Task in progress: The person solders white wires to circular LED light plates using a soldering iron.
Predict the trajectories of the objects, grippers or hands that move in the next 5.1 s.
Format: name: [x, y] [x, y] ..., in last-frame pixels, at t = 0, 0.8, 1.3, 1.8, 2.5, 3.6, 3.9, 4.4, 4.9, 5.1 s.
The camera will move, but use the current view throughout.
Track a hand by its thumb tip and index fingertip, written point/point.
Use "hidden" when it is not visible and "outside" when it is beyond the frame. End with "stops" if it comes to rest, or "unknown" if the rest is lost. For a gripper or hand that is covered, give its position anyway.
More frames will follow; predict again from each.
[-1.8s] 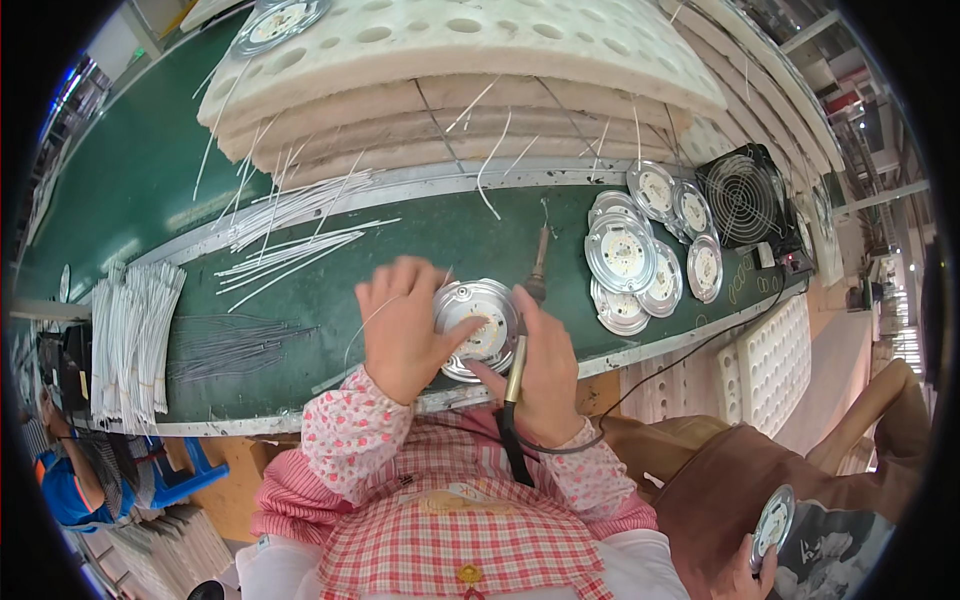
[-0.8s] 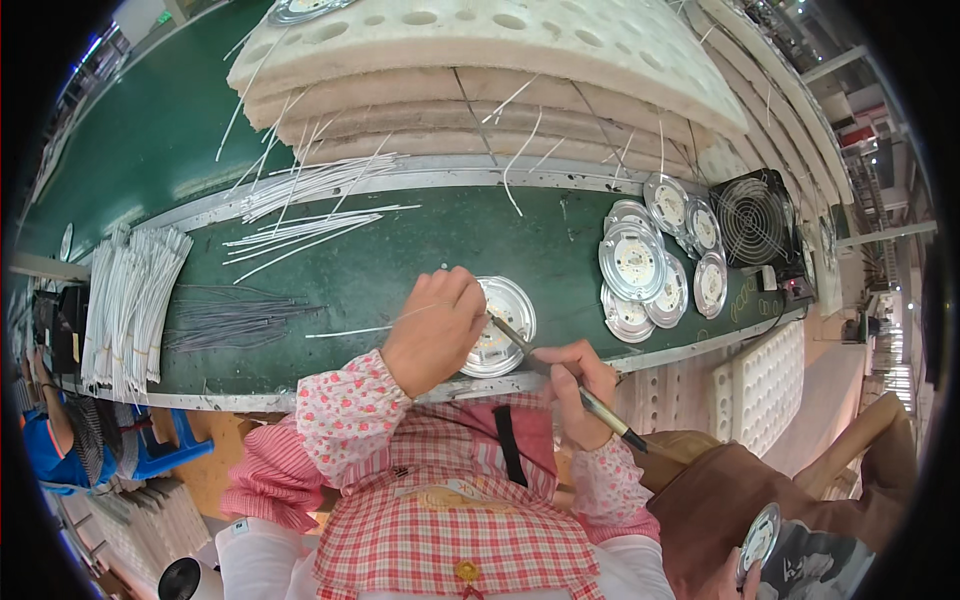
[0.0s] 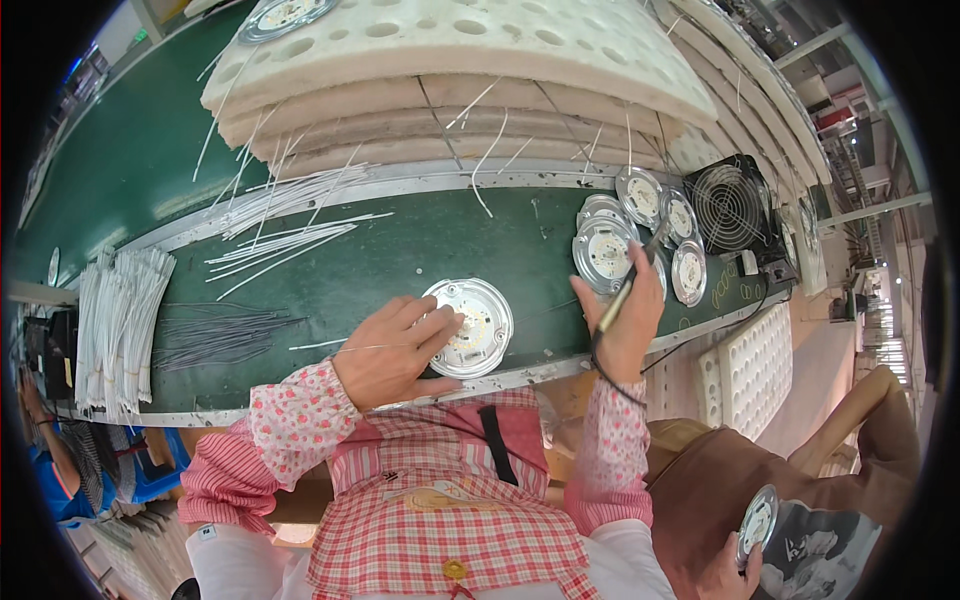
soldering iron: [630, 282] [526, 314] [528, 315] [528, 313] [559, 309] [544, 311] [539, 320] [508, 312] [513, 342] [563, 349]
round silver LED plate: [465, 327] [440, 199] stops
round silver LED plate: [606, 253] [487, 333] [490, 335] [492, 331] [512, 330] [496, 345] [489, 351] [460, 326] stops
thin solder wire: [367, 346] [357, 237] hidden hidden [224, 303] [377, 329] [375, 329] [346, 321] [374, 364] [318, 348]
left hand: [450, 386]/[460, 320] [421, 243]/[432, 206] [425, 235]/[444, 199] [395, 213]/[389, 193] [299, 315]/[299, 303] [469, 355]/[480, 337] [458, 358]/[466, 341] [458, 325]/[429, 318] [447, 375]/[433, 366] [414, 360]/[399, 365]
right hand: [581, 282]/[635, 248] [471, 382]/[519, 288] [471, 384]/[520, 293] [473, 377]/[526, 286] [484, 374]/[556, 286] [466, 415]/[528, 298] [457, 420]/[518, 309] [432, 366]/[491, 292] [481, 367]/[488, 356] [536, 353]/[534, 337]

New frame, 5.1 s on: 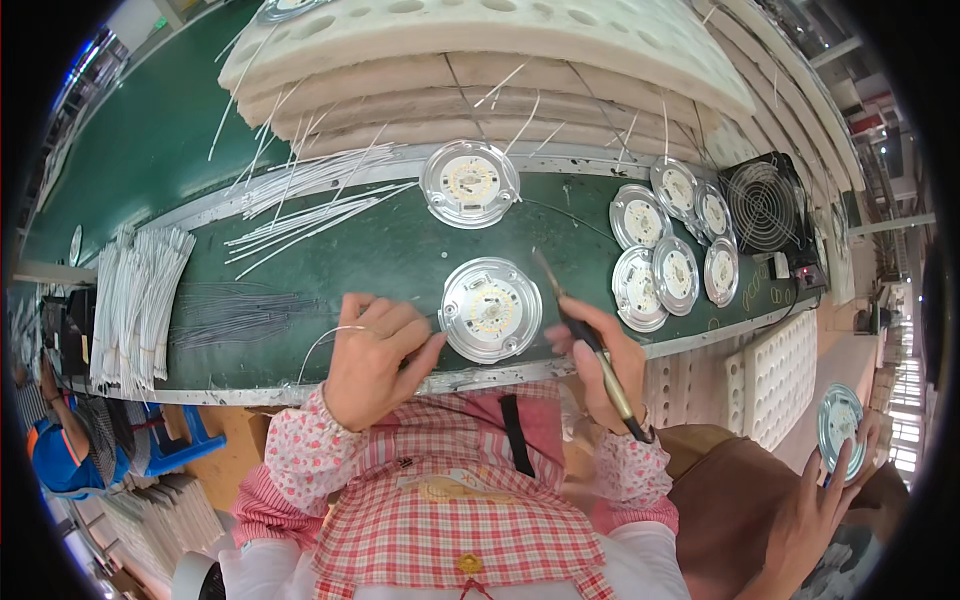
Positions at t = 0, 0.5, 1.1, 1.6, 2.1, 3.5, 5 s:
soldering iron: [591, 342] [577, 363] [580, 352] [620, 357] [536, 362] [579, 318] [543, 303]
round silver LED plate: [490, 310] [493, 307] [491, 304] [490, 309] [502, 354] [533, 292] [488, 307]
thin solder wire: [338, 328] [386, 331] [393, 300] [385, 335] hidden hidden hidden
white wire: hidden hidden hidden hidden hidden [389, 298] [343, 317]
thin gray wire: hidden [348, 313] [352, 312] [344, 317] hidden [447, 213] hidden
left hand: [437, 345]/[421, 349] [465, 337]/[462, 333] [464, 325]/[470, 317] [438, 336]/[482, 299] [397, 193]/[392, 181] [511, 308]/[515, 298] [485, 297]/[463, 274]
right hand: [563, 344]/[562, 328] [556, 350]/[547, 341] [559, 335]/[548, 329] [569, 339]/[562, 320] [506, 394]/[532, 341] [545, 323]/[566, 292] [479, 348]/[542, 275]

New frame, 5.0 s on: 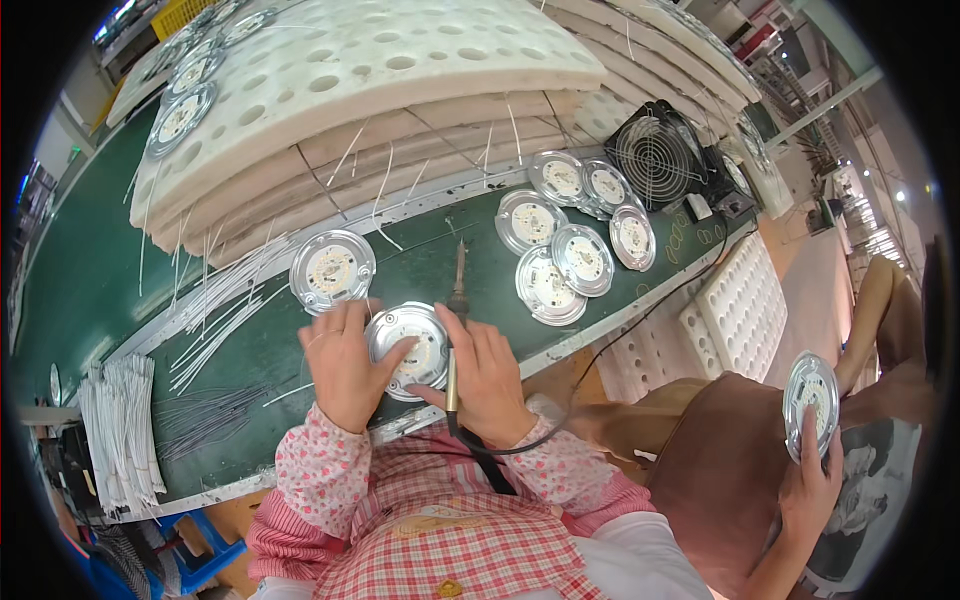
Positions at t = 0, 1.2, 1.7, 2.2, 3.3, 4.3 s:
soldering iron: [456, 330] [495, 394] [507, 375] [521, 384] [532, 337] [497, 369]
thin solder wire: hidden [335, 356] [330, 385] [332, 392] [308, 372] [332, 363]
left hand: [406, 341]/[381, 327] [401, 374]/[392, 380] [384, 379]/[403, 338] [386, 382]/[410, 341] [380, 365]/[373, 360] [399, 376]/[391, 370]
right hand: [415, 388]/[443, 306] [478, 391]/[462, 377] [499, 368]/[481, 364] [515, 374]/[495, 365] [516, 356]/[519, 331] [493, 363]/[471, 355]

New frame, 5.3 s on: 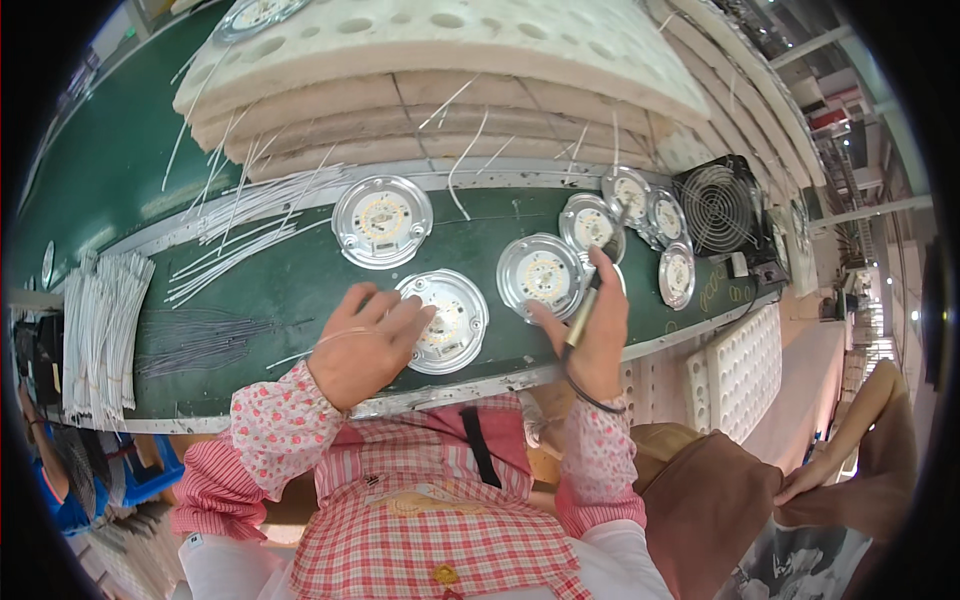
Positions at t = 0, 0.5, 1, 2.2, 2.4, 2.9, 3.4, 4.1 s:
soldering iron: [590, 297] [636, 320] [584, 322] [487, 369] [532, 373] [513, 404] [506, 401] [495, 402]
round silver LED plate: [439, 321] [435, 320] [332, 219] stops
round silver LED plate: [542, 277] [579, 312] [516, 333] [451, 321] [451, 321] [450, 319] stops
thin solder wire: [345, 331] [366, 328] [393, 323] [363, 393] [336, 350] [361, 357] [367, 354] [342, 286]
left hand: [406, 343]/[433, 306] [407, 306]/[397, 265] [463, 352]/[499, 324] [438, 411]/[436, 394] [418, 371]/[409, 366] [432, 360]/[428, 359] [436, 361]/[435, 359] [404, 299]/[390, 310]
right hand: [539, 305]/[594, 254] [589, 324]/[642, 280] [543, 337]/[589, 279] [467, 398]/[466, 382] [506, 384]/[511, 368] [501, 395]/[501, 377] [497, 391]/[494, 376] [480, 391]/[480, 377]

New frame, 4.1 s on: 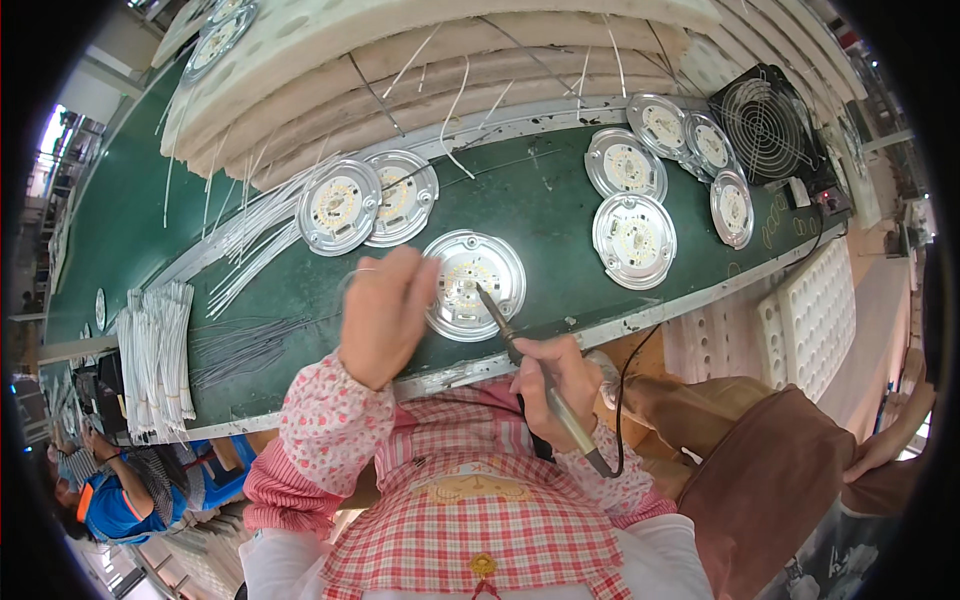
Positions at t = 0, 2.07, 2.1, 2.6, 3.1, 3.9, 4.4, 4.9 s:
soldering iron: [537, 372] [547, 271] [546, 270] [522, 270] [561, 332] [543, 365] [541, 360] [529, 363]
round silver LED plate: [471, 285] [486, 280] [485, 281] [460, 262] [396, 278] [444, 297] stops
thin solder wire: [360, 273] hidden hidden hidden hidden [359, 343] [377, 343] [358, 308]
left hand: [427, 275]/[414, 288] [423, 260]/[439, 254] [423, 260]/[439, 254] [378, 262]/[394, 267] [378, 231]/[389, 223] [436, 335]/[429, 335] [444, 329]/[438, 328] [436, 309]/[437, 295]
right hand: [520, 361]/[519, 347] [481, 316]/[537, 233] [480, 315]/[537, 232] [464, 297]/[519, 231] [519, 331]/[575, 291] [529, 357]/[526, 341] [528, 351]/[524, 336] [516, 357]/[511, 342]

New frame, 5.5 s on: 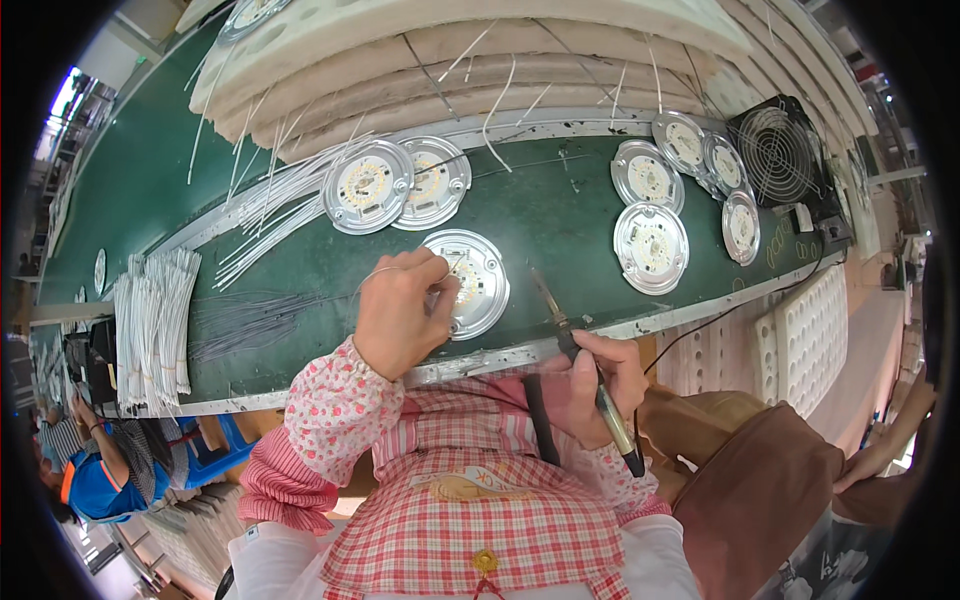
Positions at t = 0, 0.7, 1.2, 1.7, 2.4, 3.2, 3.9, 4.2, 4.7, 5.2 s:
soldering iron: [585, 367] [494, 278] [570, 287] [597, 287] [654, 291] [552, 271] [575, 296] [587, 328] [570, 278] [548, 289]
round silver LED plate: [458, 283] [459, 284] [505, 292] [527, 292] [589, 284] [505, 297] [538, 285] [544, 303] [515, 307] [492, 304]
thin solder wire: [382, 270] [356, 273] [331, 279] [363, 266] [375, 306] [387, 341] [368, 296] [392, 297] [389, 303] [376, 300]
thin gray wire: [338, 297] hidden hidden hidden hidden hidden [448, 272] [478, 288] [472, 297] hidden
left hand: [447, 291]/[444, 287] [444, 279]/[442, 273] [415, 265]/[436, 250] [458, 256]/[471, 260] [543, 244]/[550, 283] [467, 326]/[445, 331] [463, 299]/[460, 288] [502, 311]/[505, 295] [491, 319]/[494, 302] [493, 306]/[462, 292]
right hand: [579, 357]/[579, 335] [444, 333]/[492, 241] [491, 334]/[564, 242] [509, 341]/[594, 246] [569, 328]/[656, 247] [497, 340]/[540, 253] [550, 338]/[569, 242] [564, 361]/[558, 253] [484, 382]/[552, 264] [468, 350]/[535, 272]

